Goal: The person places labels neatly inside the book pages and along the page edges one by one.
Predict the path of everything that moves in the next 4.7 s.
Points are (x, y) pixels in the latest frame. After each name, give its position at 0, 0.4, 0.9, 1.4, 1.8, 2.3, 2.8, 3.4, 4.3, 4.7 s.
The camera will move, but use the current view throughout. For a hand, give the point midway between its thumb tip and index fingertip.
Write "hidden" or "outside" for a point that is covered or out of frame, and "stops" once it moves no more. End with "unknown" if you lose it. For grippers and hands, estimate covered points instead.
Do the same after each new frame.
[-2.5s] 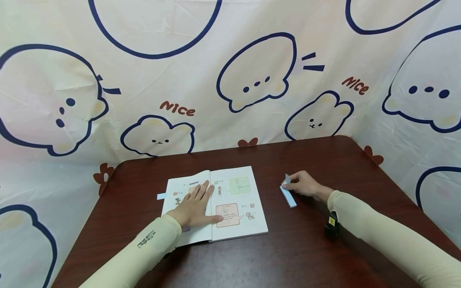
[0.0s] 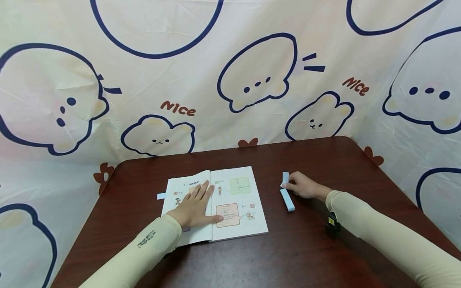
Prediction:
light blue sticky label: (285, 178) (286, 188) (286, 181) (289, 175) (285, 174) (286, 176) (283, 177) (281, 181) (277, 179) (275, 184)
right hand: (278, 188) (279, 189) (277, 182) (277, 175) (276, 176) (274, 177) (273, 177) (271, 171) (270, 176) (269, 184)

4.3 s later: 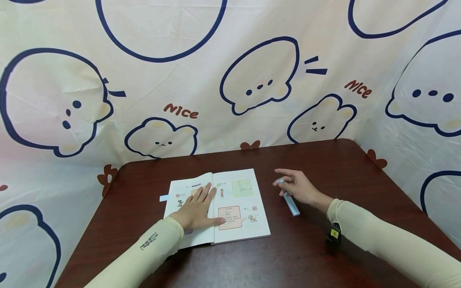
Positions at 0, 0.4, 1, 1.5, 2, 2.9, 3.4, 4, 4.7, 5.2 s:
light blue sticky label: (279, 182) (277, 186) (274, 187) (272, 188) (270, 188) (259, 184) (254, 184) (249, 185) stops
right hand: (273, 178) (272, 186) (268, 188) (267, 188) (265, 188) (254, 184) (250, 185) (247, 185) stops

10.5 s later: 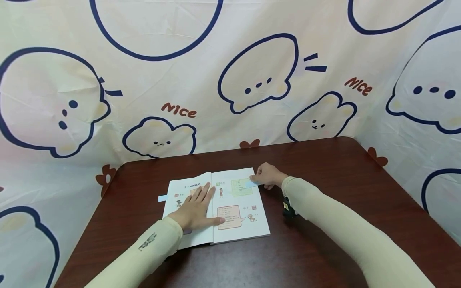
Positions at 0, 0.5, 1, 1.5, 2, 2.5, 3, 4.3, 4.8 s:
right hand: (250, 180) (256, 176) (262, 173) (266, 176) (271, 180) (277, 186) (284, 195) stops

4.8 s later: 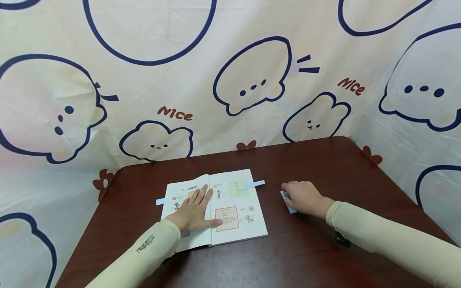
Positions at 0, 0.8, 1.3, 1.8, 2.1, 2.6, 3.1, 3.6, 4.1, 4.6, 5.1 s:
light blue sticky label: (285, 194) (286, 192) (286, 190) (291, 188) (292, 187) (292, 186) (290, 189) stops

